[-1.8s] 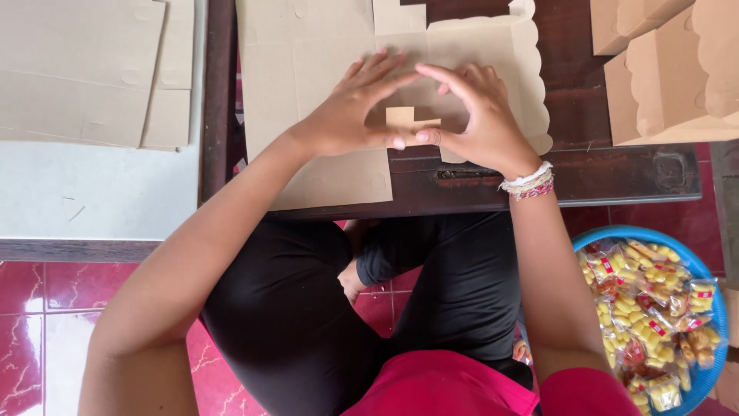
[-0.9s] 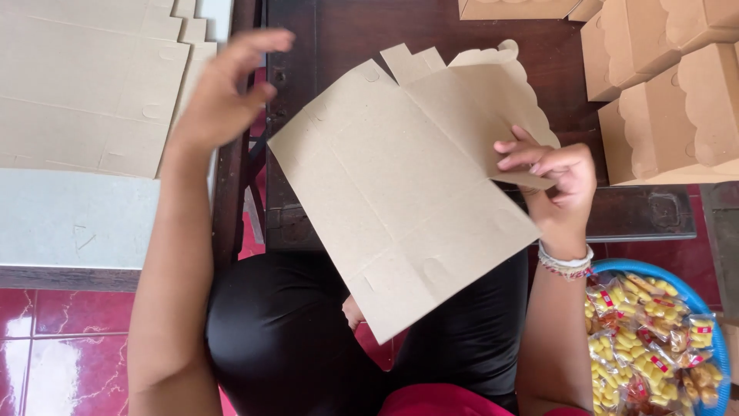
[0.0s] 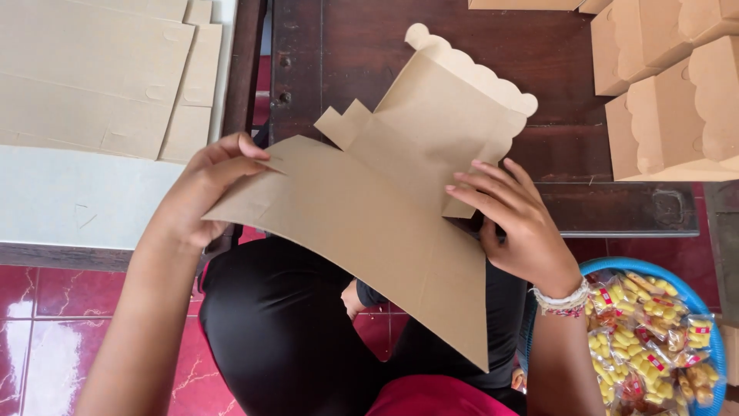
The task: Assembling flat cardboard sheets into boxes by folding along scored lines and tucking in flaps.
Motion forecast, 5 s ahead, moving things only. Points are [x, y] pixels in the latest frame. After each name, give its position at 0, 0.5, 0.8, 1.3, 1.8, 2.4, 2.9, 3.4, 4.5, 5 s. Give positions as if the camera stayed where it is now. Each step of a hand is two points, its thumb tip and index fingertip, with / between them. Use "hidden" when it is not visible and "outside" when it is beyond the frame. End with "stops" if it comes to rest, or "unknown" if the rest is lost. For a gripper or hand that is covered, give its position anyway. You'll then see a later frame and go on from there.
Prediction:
die-cut cardboard box blank with scalloped lid: [398, 187] [390, 201] [399, 197] [396, 200] [368, 141] [352, 110] [355, 102] [356, 94] stops
left hand: [260, 164]/[264, 157] [235, 177]/[272, 150] [250, 163]/[332, 154] [303, 215]/[328, 186] [267, 154]/[284, 146] [257, 199]/[293, 191] [297, 211]/[306, 172] [286, 155]/[286, 136] [291, 158]/[356, 151] [403, 157]/[394, 141]
right hand: [487, 215]/[448, 188] [499, 220]/[459, 210] [485, 250]/[452, 222] [477, 254]/[461, 215] [488, 151]/[441, 138] [451, 182]/[430, 186] [443, 163]/[426, 147] [434, 143]/[450, 122] [425, 142]/[430, 121] [433, 139]/[422, 143]

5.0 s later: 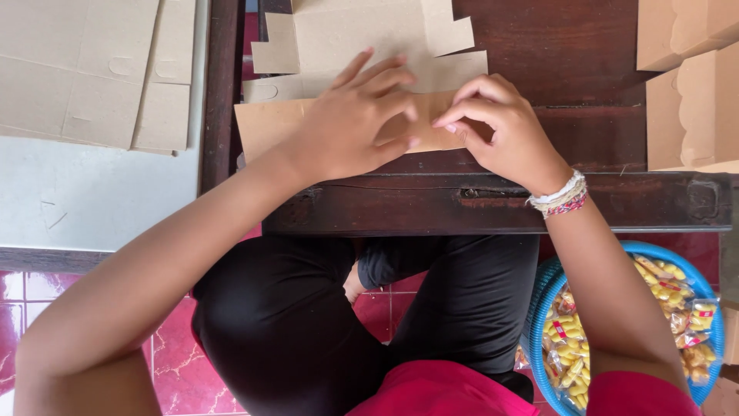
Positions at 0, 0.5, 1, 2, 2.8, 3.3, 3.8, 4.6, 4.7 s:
left hand: [416, 142]/[406, 123] [459, 147]/[448, 98] [441, 155]/[452, 103] [398, 169]/[437, 120] [340, 162]/[365, 94] [315, 156]/[348, 115] [329, 160]/[345, 116] [361, 158]/[373, 49] [361, 159]/[371, 49]
right hand: [451, 120]/[438, 125] [449, 122]/[447, 122] [449, 122]/[448, 123] [449, 124]/[447, 125] [449, 125]/[449, 126] [446, 128]/[449, 123] [424, 146]/[433, 122] stops

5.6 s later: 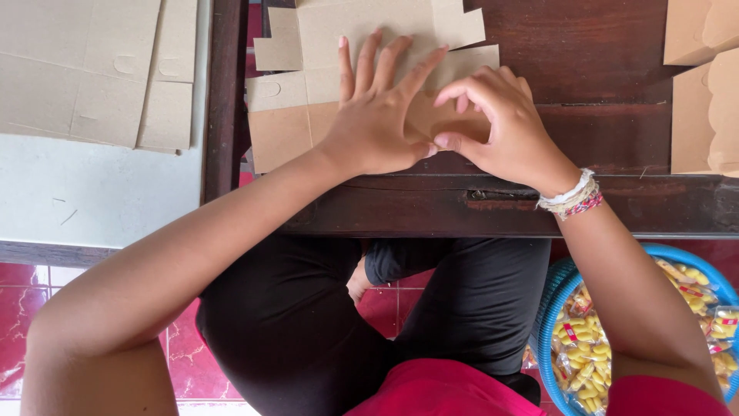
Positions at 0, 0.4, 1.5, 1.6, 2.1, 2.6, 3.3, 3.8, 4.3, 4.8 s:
die-cut cardboard box blank with scalloped lid: [369, 62] [368, 60] [373, 59] [373, 60] [372, 61] [375, 61] [395, 144] [462, 159] [461, 136] [471, 125]
left hand: [430, 145]/[443, 46] [429, 147]/[450, 46] [331, 169]/[370, 70] [332, 170]/[370, 71] [319, 176]/[369, 76] [323, 172]/[350, 91] [214, 149]/[229, 187] [266, 91]/[305, 107] [294, 199]/[315, 186] [299, 187]/[309, 185]
right hand: [440, 133]/[441, 109] [462, 110]/[443, 101] [465, 111]/[445, 103] [465, 110]/[445, 104] [463, 113]/[448, 100] [468, 126]/[481, 86] [402, 305]/[399, 304] [353, 292]/[341, 292] [333, 243]/[327, 219] [391, 163]/[392, 152]

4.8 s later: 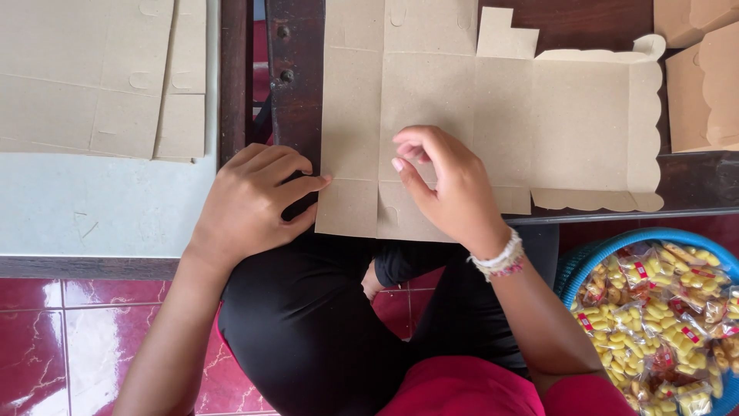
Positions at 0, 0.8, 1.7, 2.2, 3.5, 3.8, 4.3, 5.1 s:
left hand: [311, 189]/[321, 186] [330, 162]/[307, 182] [341, 148]/[346, 106] [338, 148]/[354, 129] [338, 154]/[349, 138] [339, 153]/[349, 138] [338, 153]/[349, 139] [370, 185]/[346, 138]
right hand: [400, 160]/[400, 149] [406, 159]/[399, 157] [403, 170]/[374, 172] [404, 168]/[374, 169] [374, 173]/[375, 167] [362, 170]/[374, 162] [363, 178]/[373, 164] [377, 149]/[380, 158]

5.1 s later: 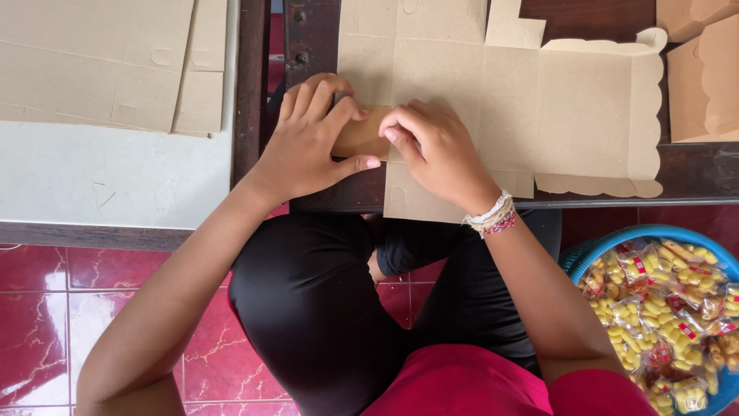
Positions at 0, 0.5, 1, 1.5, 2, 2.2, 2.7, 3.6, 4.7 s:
left hand: [381, 161]/[359, 116] [390, 153]/[391, 94] [376, 153]/[388, 97] [374, 155]/[391, 98] [363, 157]/[388, 105] [355, 154]/[388, 107] [345, 153]/[379, 110] [343, 153]/[377, 109] [352, 157]/[371, 92]
right hand: [389, 126]/[392, 135] [380, 137]/[384, 132] [378, 148]/[381, 135] [377, 150]/[381, 135] [368, 153]/[380, 136] [370, 154]/[379, 137] [357, 154]/[388, 126] [360, 152]/[399, 126] [449, 154]/[447, 142]

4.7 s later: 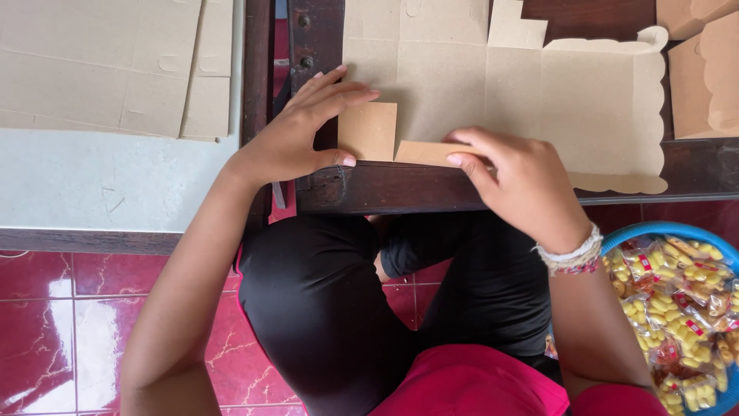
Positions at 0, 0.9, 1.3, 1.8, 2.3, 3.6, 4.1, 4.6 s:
left hand: [357, 160]/[375, 97] [395, 156]/[388, 153] [408, 149]/[383, 141] [410, 147]/[383, 141] [419, 135]/[382, 140] [416, 131]/[382, 142] [413, 129]/[380, 141] [409, 126]/[376, 141]
right hand: [454, 156]/[452, 144] [451, 121]/[471, 104] [451, 120]/[472, 111] [466, 145]/[465, 126] [460, 160]/[464, 119] [430, 154]/[445, 78] [426, 156]/[447, 61] [418, 155]/[437, 46]

